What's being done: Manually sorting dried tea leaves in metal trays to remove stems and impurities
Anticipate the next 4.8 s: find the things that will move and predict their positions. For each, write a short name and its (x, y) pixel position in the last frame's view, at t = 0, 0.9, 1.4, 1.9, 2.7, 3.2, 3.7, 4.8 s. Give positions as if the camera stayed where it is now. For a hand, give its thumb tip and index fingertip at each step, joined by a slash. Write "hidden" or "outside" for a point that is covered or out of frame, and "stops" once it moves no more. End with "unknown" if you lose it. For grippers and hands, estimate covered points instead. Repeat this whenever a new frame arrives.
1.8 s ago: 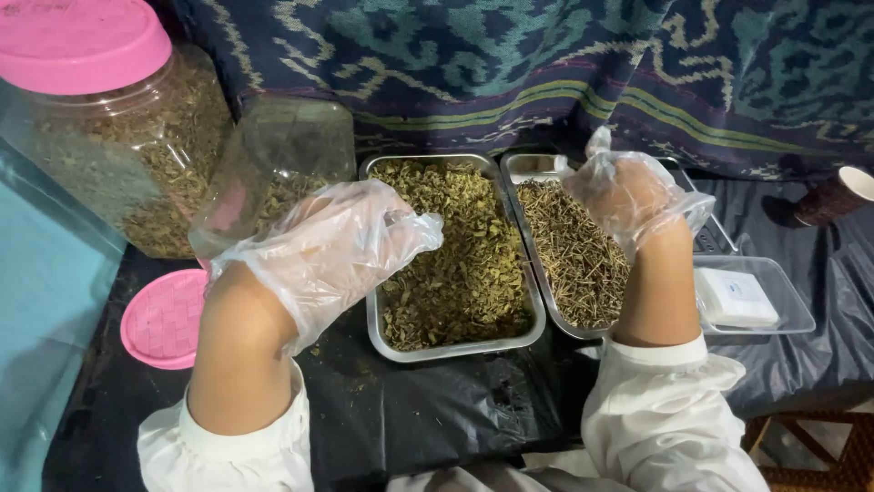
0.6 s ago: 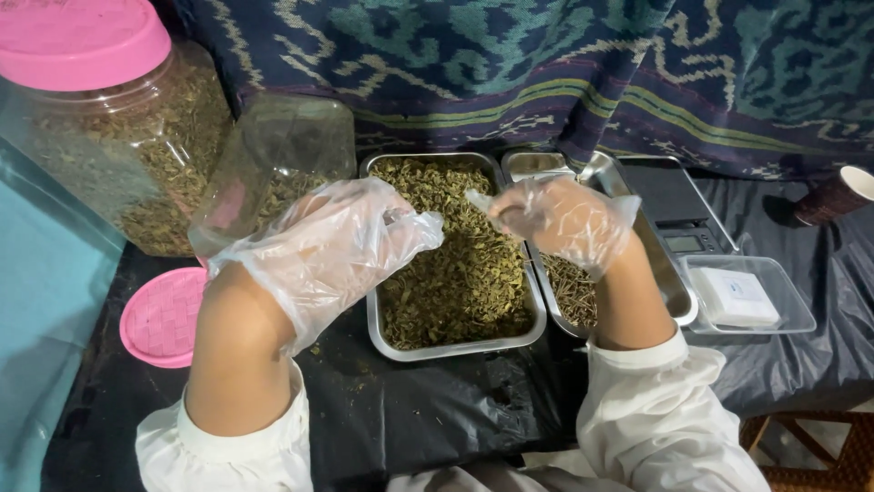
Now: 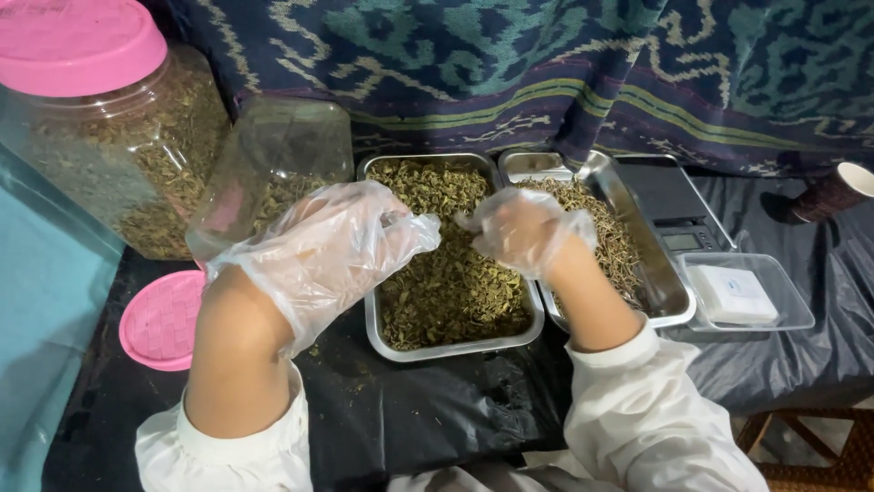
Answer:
right hand: (508, 246)/(500, 248) (489, 206)/(463, 197) (552, 209)/(530, 186) (590, 198)/(485, 205) (488, 245)/(496, 249) (534, 219)/(490, 224) (527, 237)/(476, 256) (457, 254)/(469, 260)

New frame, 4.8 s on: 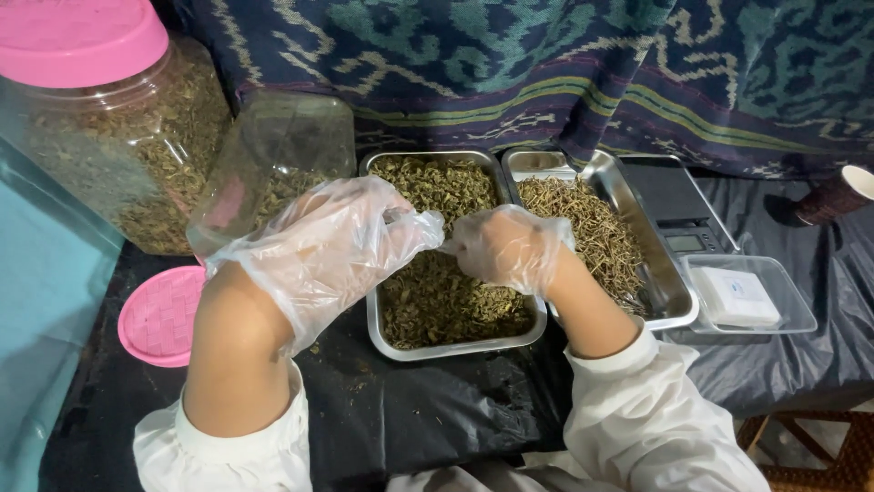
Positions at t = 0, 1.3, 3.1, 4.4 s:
right hand: (460, 252)/(471, 258) (583, 240)/(495, 213) (498, 265)/(503, 258) (481, 237)/(475, 243)

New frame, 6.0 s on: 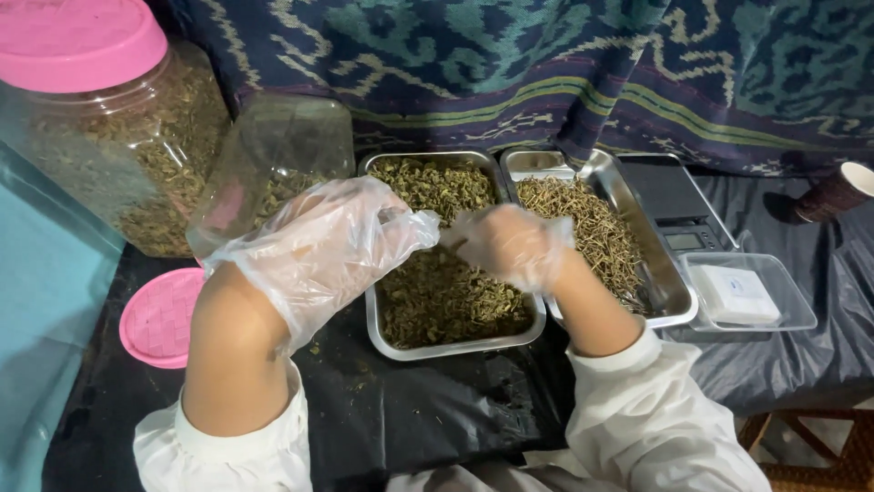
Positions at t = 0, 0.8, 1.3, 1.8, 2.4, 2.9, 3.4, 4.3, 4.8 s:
small dried tea stem: (456, 243) (480, 218) (574, 205) hidden hidden hidden hidden hidden hidden
left hand: (405, 236)/(384, 263) (411, 234)/(404, 243) (400, 234)/(402, 240) (401, 231)/(383, 255) (400, 236)/(393, 244) (412, 234)/(412, 244) (413, 239)/(407, 248) (414, 237)/(411, 241) (406, 241)/(401, 246)
right hand: (538, 227)/(476, 244) (500, 227)/(481, 218) (586, 209)/(578, 207) (598, 189)/(593, 186) (497, 227)/(487, 246) (458, 263)/(460, 272) (469, 261)/(494, 264) (564, 223)/(501, 258) (578, 203)/(593, 212)

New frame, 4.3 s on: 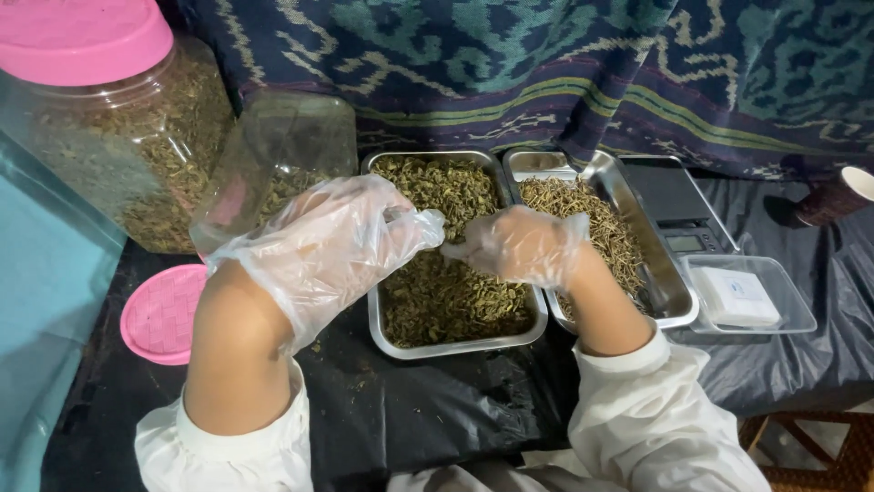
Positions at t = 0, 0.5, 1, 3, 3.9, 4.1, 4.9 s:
left hand: (416, 235)/(412, 239) (408, 239)/(403, 244) (410, 236)/(406, 252) (410, 236)/(403, 241) (411, 234)/(404, 258) (410, 235)/(406, 245) (413, 237)/(396, 256)
right hand: (566, 222)/(502, 257) (580, 203)/(594, 211) (464, 287)/(437, 196) (514, 203)/(472, 176) (474, 249)/(436, 225) (462, 253)/(461, 250) (539, 226)/(497, 262)

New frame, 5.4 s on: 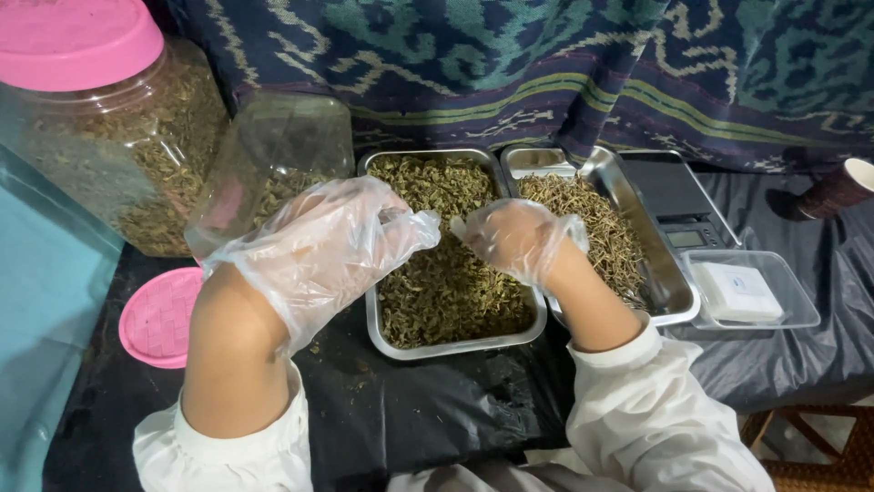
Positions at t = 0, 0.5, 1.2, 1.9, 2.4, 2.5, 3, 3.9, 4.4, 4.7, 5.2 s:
left hand: (411, 236)/(407, 241) (410, 238)/(376, 265) (404, 234)/(398, 239) (409, 235)/(401, 243) (397, 235)/(398, 244) (400, 235)/(387, 249) (406, 235)/(402, 242) (408, 237)/(397, 247) (402, 234)/(394, 251) (407, 234)/(397, 253) (419, 237)/(387, 264)
right hand: (472, 237)/(468, 238) (445, 231)/(450, 243) (490, 239)/(481, 240) (495, 238)/(480, 229) (498, 204)/(495, 203) (491, 210)/(500, 217) (478, 219)/(481, 232) (478, 222)/(461, 220) (556, 219)/(545, 221) (548, 181)/(564, 208) (485, 251)/(468, 230)

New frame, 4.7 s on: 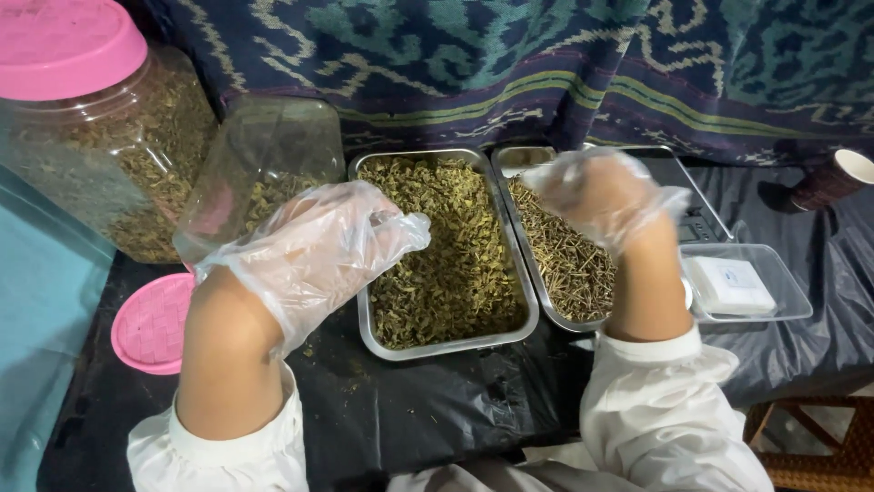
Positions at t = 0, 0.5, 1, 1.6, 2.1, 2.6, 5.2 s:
right hand: (537, 179)/(555, 205) (477, 251)/(460, 229) (464, 236)/(452, 236) (543, 237)/(485, 241) (484, 255)/(456, 229) (454, 250)/(439, 242) (432, 255)/(435, 262)

